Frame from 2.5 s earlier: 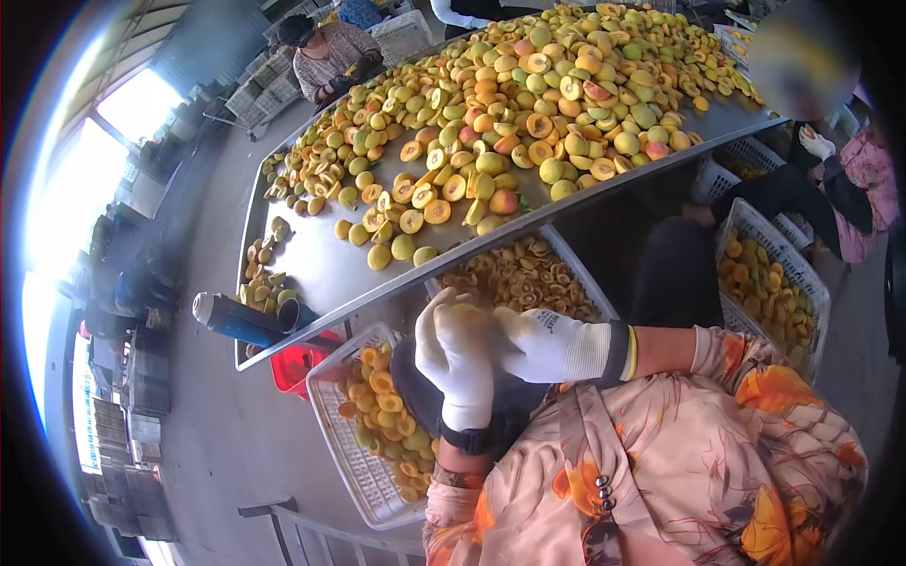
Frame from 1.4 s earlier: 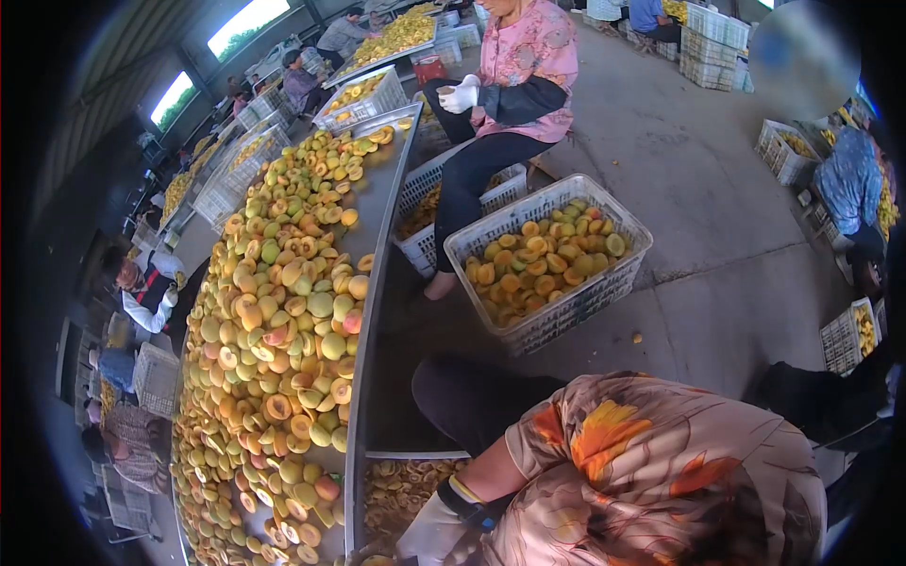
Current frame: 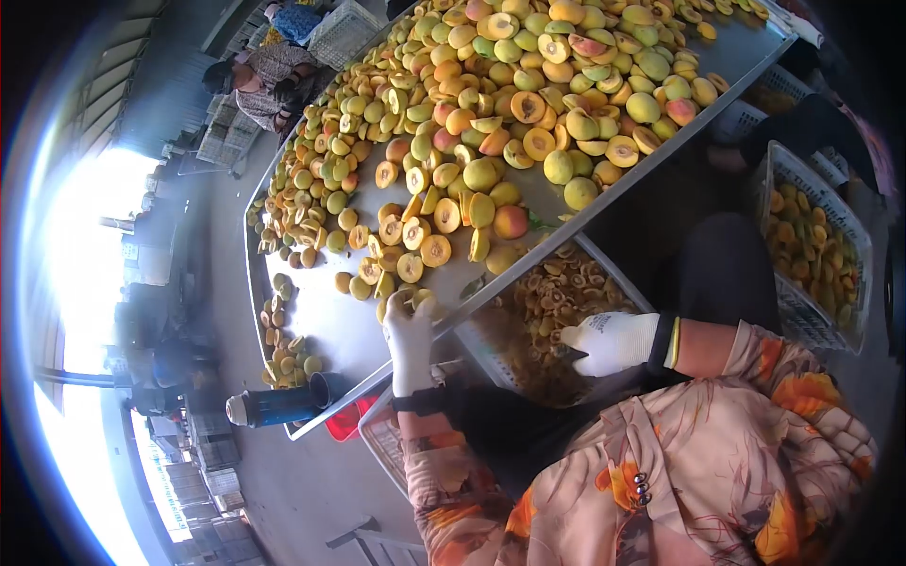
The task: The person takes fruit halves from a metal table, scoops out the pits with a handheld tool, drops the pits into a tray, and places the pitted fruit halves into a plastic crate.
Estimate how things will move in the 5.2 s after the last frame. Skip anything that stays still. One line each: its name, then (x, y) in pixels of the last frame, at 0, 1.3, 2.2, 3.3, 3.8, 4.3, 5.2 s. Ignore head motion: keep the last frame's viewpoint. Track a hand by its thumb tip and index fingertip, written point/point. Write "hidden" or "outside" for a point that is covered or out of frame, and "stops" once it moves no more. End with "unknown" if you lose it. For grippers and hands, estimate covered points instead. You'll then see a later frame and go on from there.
metal pitting tool: hidden (536, 436) (547, 388) (498, 385) (485, 420) (538, 428) (535, 423)
yellow peach half: (415, 300) (492, 447) (417, 438) hidden hidden hidden hidden
yellow peach half: (385, 286) (385, 286) (385, 286) (464, 387) (495, 426) (495, 433) (506, 419)
left hand: (432, 301)/(419, 291) (455, 437)/(482, 406) (419, 424)/(411, 417) (434, 402)/(447, 351) (475, 447)/(484, 409) (461, 434)/(481, 397) (465, 414)/(490, 388)
right hand: (579, 365)/(573, 350) (543, 460)/(525, 453) (586, 401)/(584, 387) (519, 409)/(518, 387) (520, 452)/(520, 431) (546, 448)/(549, 429) (547, 448)/(530, 437)

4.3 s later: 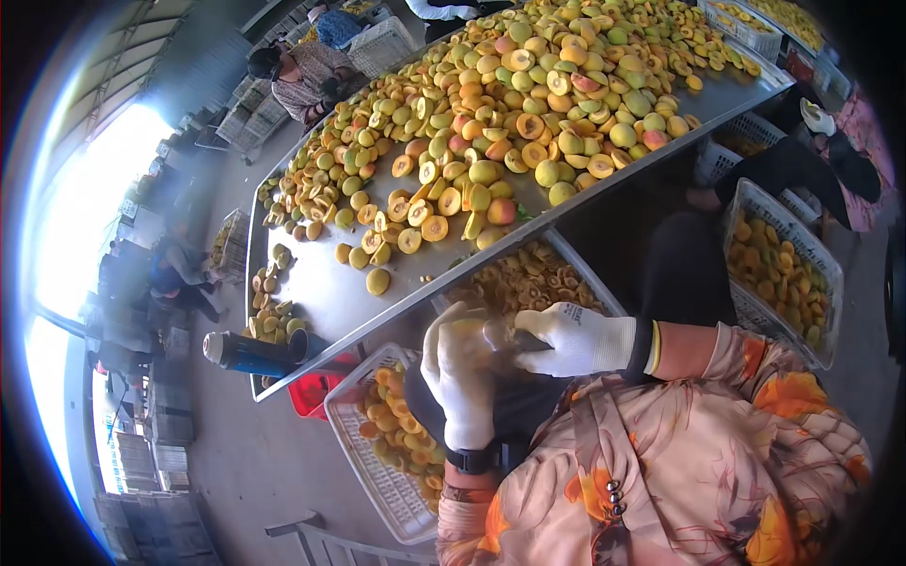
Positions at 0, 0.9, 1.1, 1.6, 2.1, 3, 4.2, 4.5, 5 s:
metal pitting tool: (510, 338) (506, 348) (515, 344) (519, 331) (537, 322) (475, 304) (502, 347) (503, 347) (510, 335)
yellow peach half: (471, 337) (485, 310) (493, 304) (503, 294) hidden hidden hidden hidden hidden
yellow peach half: (378, 282) (378, 282) (378, 282) (378, 282) (378, 282) (446, 297) (465, 322) (477, 316) (460, 306)
left hand: (442, 326)/(462, 308) (450, 304)/(472, 294) (461, 298)/(482, 292) (476, 285)/(496, 276) (368, 346)/(353, 340) (420, 299)/(433, 267) (456, 311)/(456, 295) (454, 302)/(468, 293) (411, 302)/(454, 279)
right hand: (516, 359)/(520, 342) (516, 371)/(500, 363) (522, 363)/(500, 355) (540, 366)/(541, 364) (554, 331)/(551, 325) (484, 329)/(484, 305) (506, 367)/(487, 356) (512, 371)/(497, 359) (533, 361)/(514, 357)

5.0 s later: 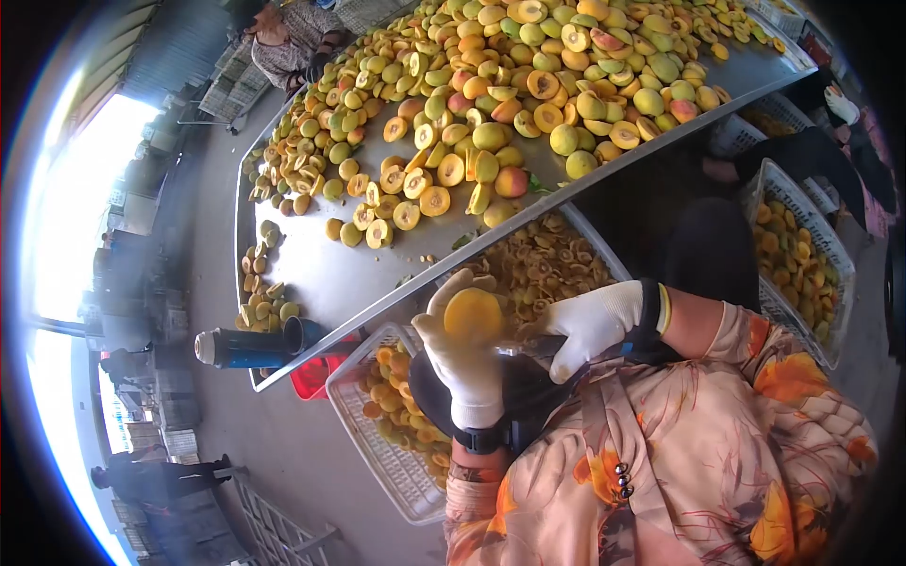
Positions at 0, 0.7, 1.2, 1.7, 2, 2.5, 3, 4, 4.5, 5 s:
metal pitting tool: (529, 345) (551, 316) (545, 309) (496, 314) (505, 364) (506, 381) (513, 366) (479, 306) (523, 346) (524, 361)
yellow peach half: (406, 215) (406, 215) (406, 218) (439, 311) (471, 351) (475, 372) (482, 353) (490, 326) (483, 335) (495, 337)
left hand: (415, 320)/(464, 280) (366, 318)/(351, 310) (418, 225)/(401, 217) (458, 304)/(443, 277) (451, 342)/(461, 317) (428, 370)/(459, 337) (437, 344)/(472, 325) (482, 332)/(493, 315) (441, 323)/(473, 302) (458, 324)/(483, 307)
right hand: (556, 378)/(534, 369) (568, 324)/(565, 314) (565, 321)/(562, 311) (510, 340)/(507, 310) (510, 377)/(509, 356) (510, 395)/(514, 375) (521, 389)/(515, 370) (501, 353)/(512, 330) (530, 366)/(536, 346) (529, 379)/(517, 363)

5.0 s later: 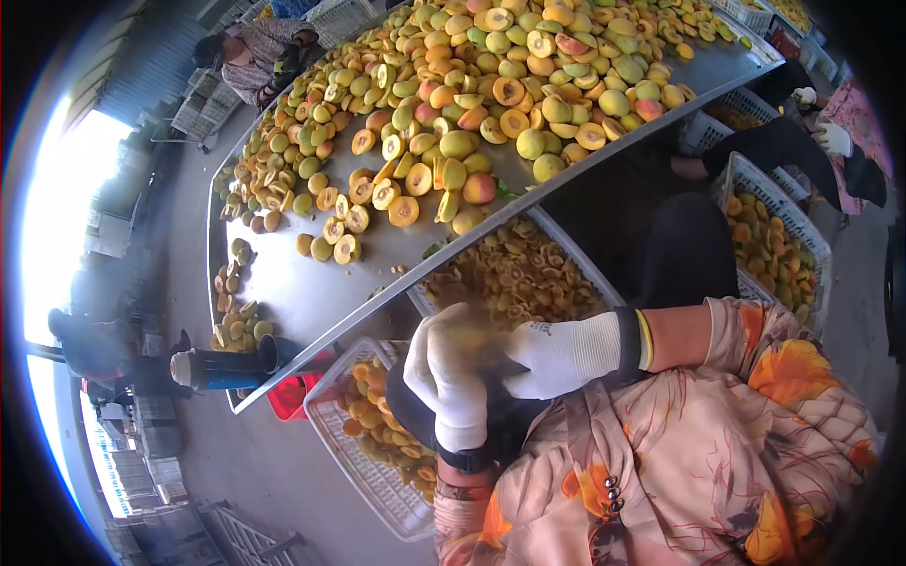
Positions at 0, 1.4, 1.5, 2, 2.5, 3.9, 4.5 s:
metal pitting tool: (501, 364) (524, 318) (530, 320) (489, 224) (513, 272) (523, 273) (499, 336)
yellow peach half: (345, 249) (345, 249) (347, 246) (422, 253) (495, 303) (500, 304) (463, 308)
left hand: (431, 328)/(457, 310) (331, 264)/(313, 264) (350, 245)/(334, 247) (424, 246)/(417, 233) (502, 285)/(504, 277) (495, 293)/(488, 273) (427, 316)/(446, 288)
right hand: (508, 381)/(495, 366) (545, 327)/(540, 319) (547, 327)/(538, 321) (488, 259)/(484, 235) (514, 307)/(521, 285) (522, 308)/(518, 284) (497, 356)/(483, 319)

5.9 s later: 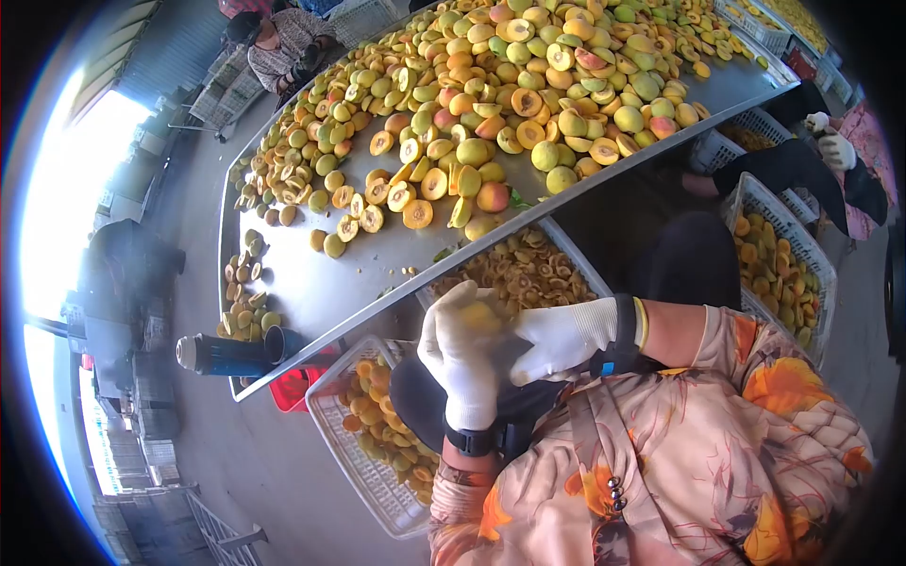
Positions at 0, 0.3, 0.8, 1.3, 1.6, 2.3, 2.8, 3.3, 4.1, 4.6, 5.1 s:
metal pitting tool: (510, 347) (506, 343) (498, 354) (527, 324) (524, 315) (491, 288) (494, 353) (503, 355) (501, 340) stops
yellow peach half: (418, 214) (418, 214) (418, 214) (418, 214) (418, 214) (438, 265) (459, 327) (470, 326) (472, 310) (479, 307) (469, 306)
left hand: (438, 306)/(465, 289) (431, 302)/(465, 285) (465, 302)/(492, 290) (370, 402)/(356, 395) (383, 260)/(361, 259) (427, 257)/(435, 234) (426, 325)/(443, 297) (443, 319)/(447, 295) (440, 302)/(464, 277) (437, 293)/(475, 280) (423, 301)/(461, 278)
right hand: (518, 376)/(503, 368) (513, 376)/(500, 366) (516, 394)/(525, 388) (539, 357)/(543, 344) (534, 336)/(530, 319) (501, 312)/(501, 288) (489, 377)/(475, 352) (506, 391)/(497, 375) (509, 367)/(500, 360) (514, 367)/(488, 359) (501, 354)/(483, 347)

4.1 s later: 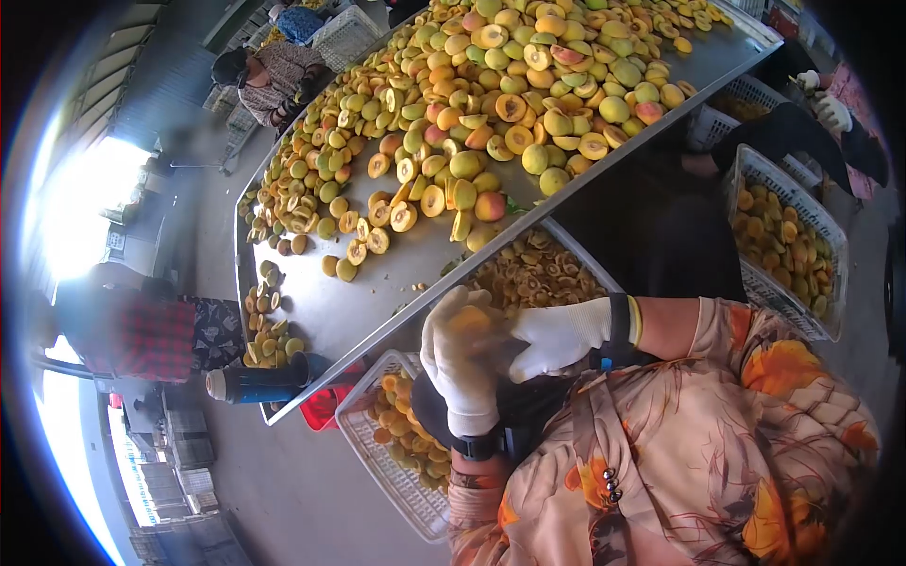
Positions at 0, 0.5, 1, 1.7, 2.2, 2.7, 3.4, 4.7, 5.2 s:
metal pitting tool: (503, 348) (505, 350) (503, 352) (487, 346) (532, 328) (523, 298) (487, 262) (518, 367) (534, 355)
yellow peach half: (470, 324) (477, 320) (465, 321) (443, 339) hidden hidden hidden hidden hidden
yellow peach half: (403, 216) (403, 216) (403, 216) (403, 216) (403, 216) (404, 210) (490, 289) (493, 342) (501, 325)
left hand: (437, 321)/(460, 293) (434, 314)/(471, 295) (419, 323)/(456, 296) (399, 338)/(432, 312) (371, 329)/(361, 327) (420, 209)/(398, 210) (481, 286)/(488, 271) (459, 335)/(478, 314) (467, 319)/(504, 293)
right hand: (512, 374)/(504, 367) (519, 372)/(495, 367) (503, 361)/(486, 357) (511, 361)/(503, 346) (551, 335)/(546, 323) (539, 308)/(535, 298) (508, 283)/(513, 267) (521, 384)/(509, 370) (556, 400)/(560, 393)

